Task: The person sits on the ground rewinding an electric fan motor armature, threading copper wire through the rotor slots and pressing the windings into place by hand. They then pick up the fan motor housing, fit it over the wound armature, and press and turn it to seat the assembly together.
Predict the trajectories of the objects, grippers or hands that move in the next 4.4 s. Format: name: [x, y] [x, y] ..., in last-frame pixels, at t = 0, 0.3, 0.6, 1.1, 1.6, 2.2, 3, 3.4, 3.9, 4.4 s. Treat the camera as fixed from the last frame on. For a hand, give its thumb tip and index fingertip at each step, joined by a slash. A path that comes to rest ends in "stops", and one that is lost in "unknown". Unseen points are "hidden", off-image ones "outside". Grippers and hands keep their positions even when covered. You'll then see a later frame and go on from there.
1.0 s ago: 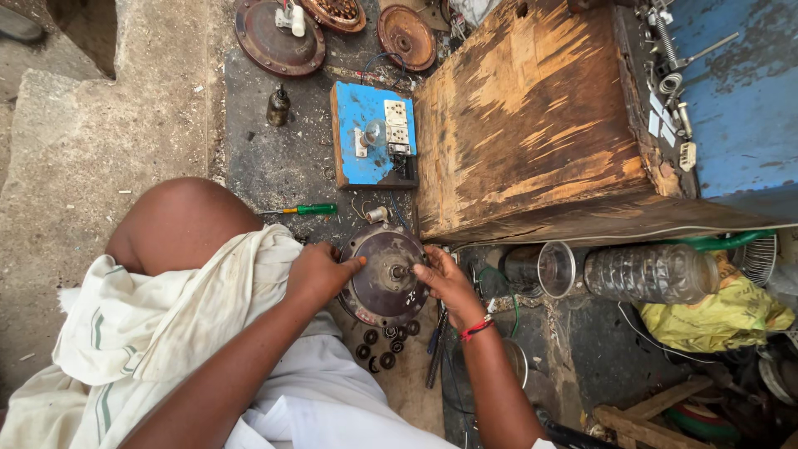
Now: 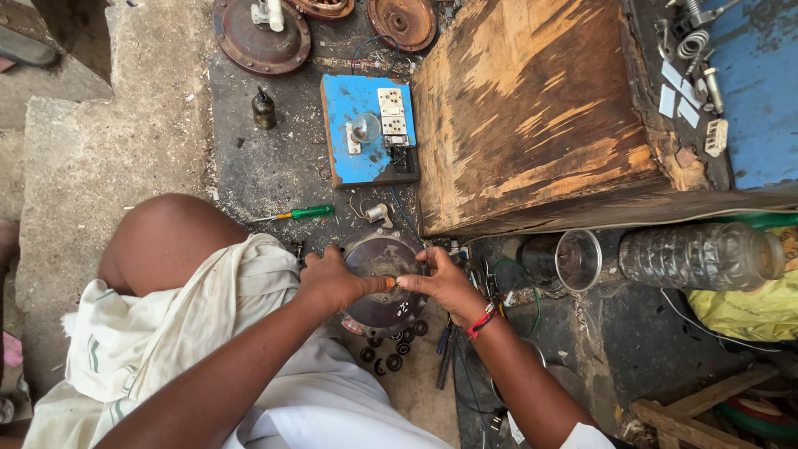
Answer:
dark maroon fan motor housing with white markings: [383, 282] [383, 284] [385, 284] [383, 282] [383, 282] [383, 282] [378, 280] [366, 287] stops
left hand: [393, 287]/[330, 252] [387, 290]/[325, 254] [388, 292]/[329, 253] [385, 297]/[321, 257] [342, 284]/[306, 247] [153, 323]/[160, 297] [373, 290]/[378, 260] [344, 272]/[319, 251] [365, 285]/[317, 244] [379, 293]/[323, 239]
right hand: [404, 281]/[417, 258] [398, 284]/[415, 255] [402, 288]/[416, 258] [399, 293]/[412, 264] [423, 277]/[434, 250] [513, 213]/[506, 199] [386, 298]/[389, 273] [399, 287]/[408, 267] [392, 285]/[412, 260] [391, 289]/[416, 259]

